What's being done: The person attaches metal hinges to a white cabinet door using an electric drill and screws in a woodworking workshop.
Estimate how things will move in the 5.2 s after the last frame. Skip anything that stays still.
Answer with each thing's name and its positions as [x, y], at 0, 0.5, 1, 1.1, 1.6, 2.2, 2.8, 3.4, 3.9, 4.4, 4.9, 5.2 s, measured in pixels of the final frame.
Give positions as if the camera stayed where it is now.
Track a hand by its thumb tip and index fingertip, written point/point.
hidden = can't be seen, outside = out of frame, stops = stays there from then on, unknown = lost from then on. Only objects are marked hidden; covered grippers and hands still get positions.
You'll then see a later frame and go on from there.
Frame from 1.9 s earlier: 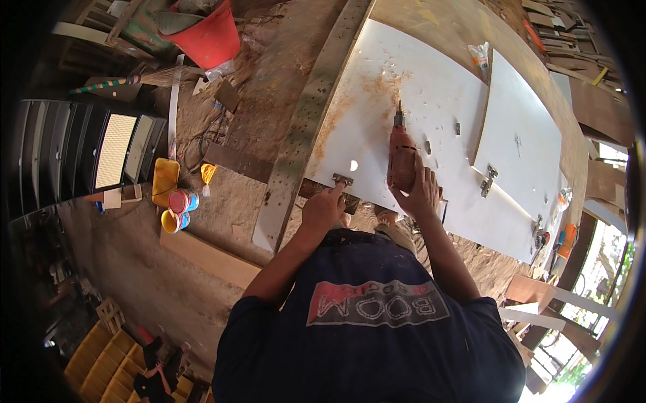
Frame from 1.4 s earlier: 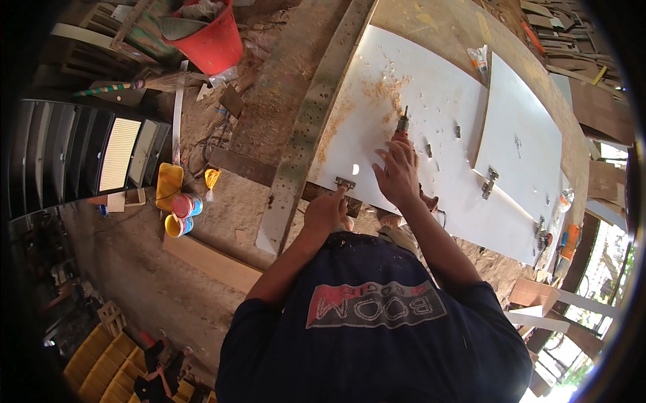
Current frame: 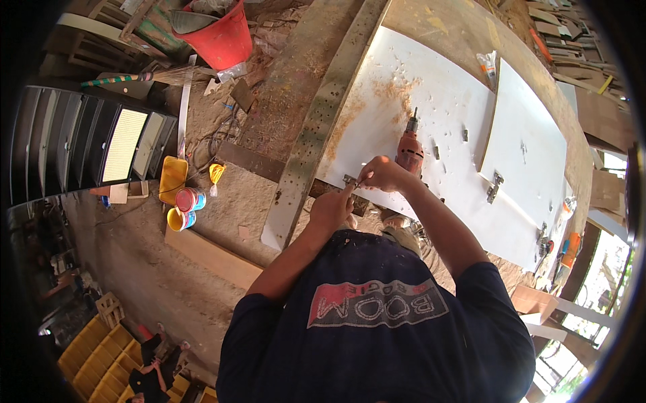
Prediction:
red electric drill: [410, 153] [410, 153] [410, 153] [410, 153] [410, 153] [410, 153] [406, 158] [426, 177] [404, 209] [404, 207] [403, 206] [403, 200]
right hand: [364, 184]/[361, 182] [365, 184]/[363, 183] [364, 184]/[364, 183] [365, 184]/[364, 183] [365, 185]/[362, 183] [362, 185]/[361, 181] [399, 171]/[410, 145] [435, 216]/[441, 169] [431, 244]/[414, 203] [430, 242]/[414, 200] [430, 236]/[414, 198] [429, 227]/[413, 191]

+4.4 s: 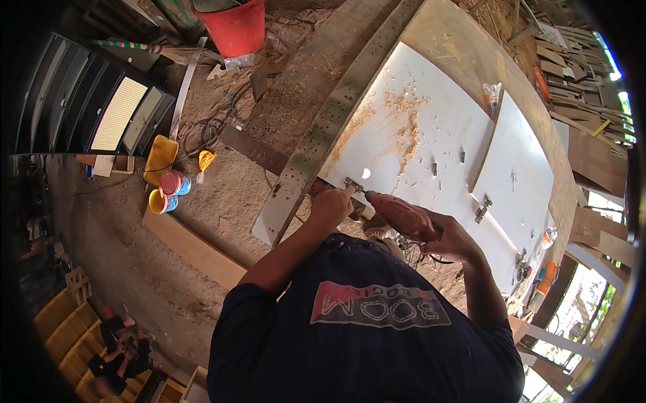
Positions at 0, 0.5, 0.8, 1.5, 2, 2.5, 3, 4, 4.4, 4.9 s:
red electric drill: [402, 216] [401, 214] [402, 209] [397, 200] [395, 197] [393, 195] [393, 197] [468, 258] [484, 272] [493, 272]
left hand: [348, 201]/[347, 194] [349, 202]/[346, 196] [349, 201]/[346, 196] [348, 201]/[347, 196] [347, 201]/[347, 194] [348, 201]/[347, 195] [347, 201]/[347, 193] [357, 183]/[348, 179] [498, 188]/[500, 185] [501, 188]/[500, 188]
right hand: [425, 250]/[413, 210] [426, 245]/[413, 207] [427, 235]/[414, 200] [424, 221]/[411, 193] [422, 218]/[411, 192] [417, 215]/[411, 192] [414, 219]/[408, 193] [469, 289]/[476, 260] [482, 300]/[489, 276] [490, 299]/[496, 276]

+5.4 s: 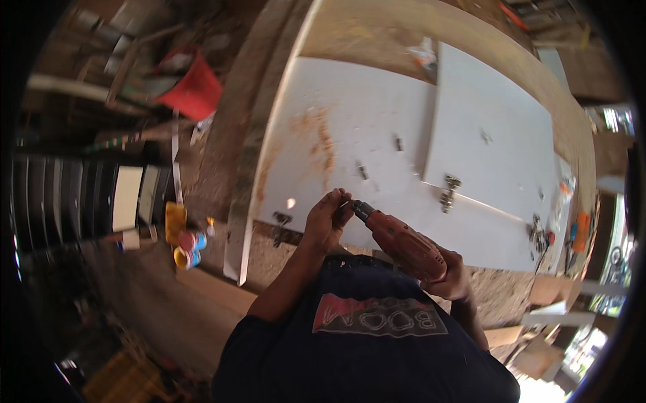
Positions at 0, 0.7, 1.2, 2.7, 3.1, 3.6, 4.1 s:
red electric drill: [406, 245] [320, 249] [302, 238] [289, 232] [281, 227] [284, 229] [286, 229]
left hand: [333, 191]/[341, 193] [291, 225]/[296, 224] [294, 226]/[298, 220] [294, 224]/[300, 219] [281, 228]/[278, 220] [281, 241]/[283, 211] [282, 244]/[280, 211]
right hand: [427, 282]/[418, 239] [339, 281]/[332, 233] [319, 267]/[313, 222] [302, 260]/[299, 217] [288, 250]/[289, 216] [291, 249]/[295, 222] [296, 249]/[300, 221]

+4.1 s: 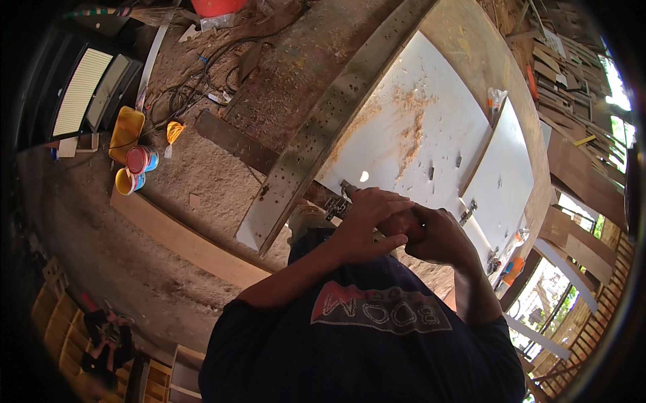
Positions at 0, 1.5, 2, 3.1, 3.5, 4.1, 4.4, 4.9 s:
red electric drill: [398, 222] [453, 296] [463, 303] [485, 299] [497, 295] [494, 280] [496, 282] [491, 297]
left hand: [401, 240]/[409, 205] [316, 182]/[305, 182] [305, 169]/[296, 169] [478, 237]/[480, 235] [467, 250]/[469, 246] [406, 166]/[404, 166] [439, 169]/[438, 168] [487, 170]/[487, 168]
right hand: [404, 245]/[403, 213] [436, 310]/[441, 293] [442, 315]/[448, 299] [467, 310]/[471, 301] [483, 305]/[486, 296] [480, 294]/[486, 279] [480, 297]/[485, 284] [472, 310]/[476, 299]

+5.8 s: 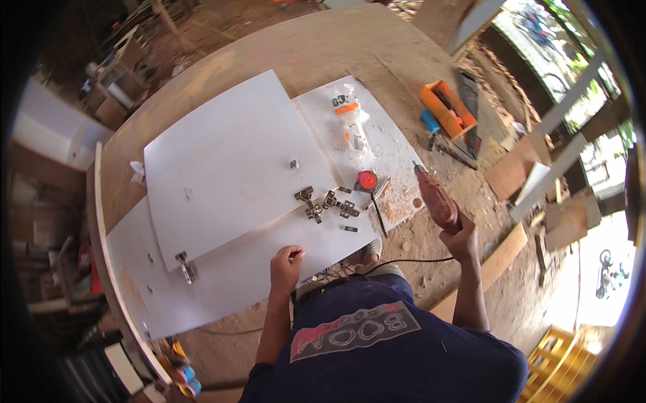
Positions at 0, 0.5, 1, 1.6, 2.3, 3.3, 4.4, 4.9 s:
red electric drill: [438, 201] [436, 139] [419, 144] stops
metal cabinet hinge: [340, 205] [340, 205] [340, 205] [340, 207] [385, 240] [411, 210] stops
left hand: [304, 253]/[301, 250] [305, 235]/[302, 232] [325, 231]/[315, 223] [344, 216]/[333, 211] [383, 251]/[372, 245] [406, 219]/[403, 221] [400, 212]/[402, 217] [401, 211]/[407, 219]
right hand: [445, 230]/[450, 205] [439, 155]/[443, 128] [423, 171]/[423, 137] [434, 234]/[437, 216] [393, 250]/[379, 224] [415, 202]/[412, 200] stops

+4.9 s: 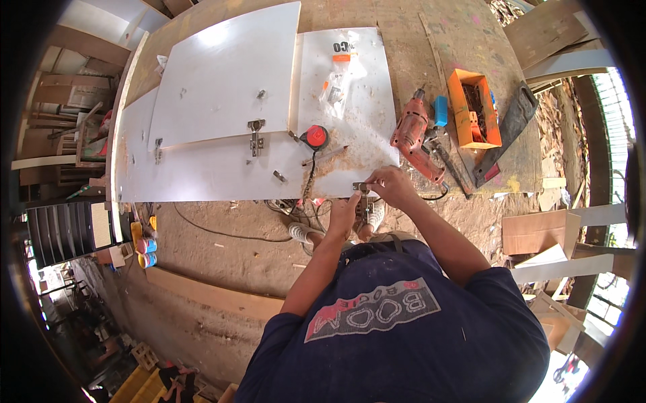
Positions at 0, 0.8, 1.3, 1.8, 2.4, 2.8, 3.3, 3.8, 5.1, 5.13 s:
left hand: [357, 191]/[362, 202] [351, 195]/[360, 200] [362, 188]/[365, 195] [363, 187]/[365, 195] [363, 187]/[363, 194] [364, 186]/[367, 192] [365, 187]/[368, 190] [365, 188]/[364, 199] stops
right hand: [371, 188]/[371, 184] [372, 184]/[376, 180] [373, 185]/[375, 180] [373, 185]/[376, 180] [374, 184]/[377, 180] [373, 185]/[376, 180] [379, 170]/[380, 170] [308, 178]/[308, 175] [339, 156]/[338, 151] [349, 161]/[349, 157]

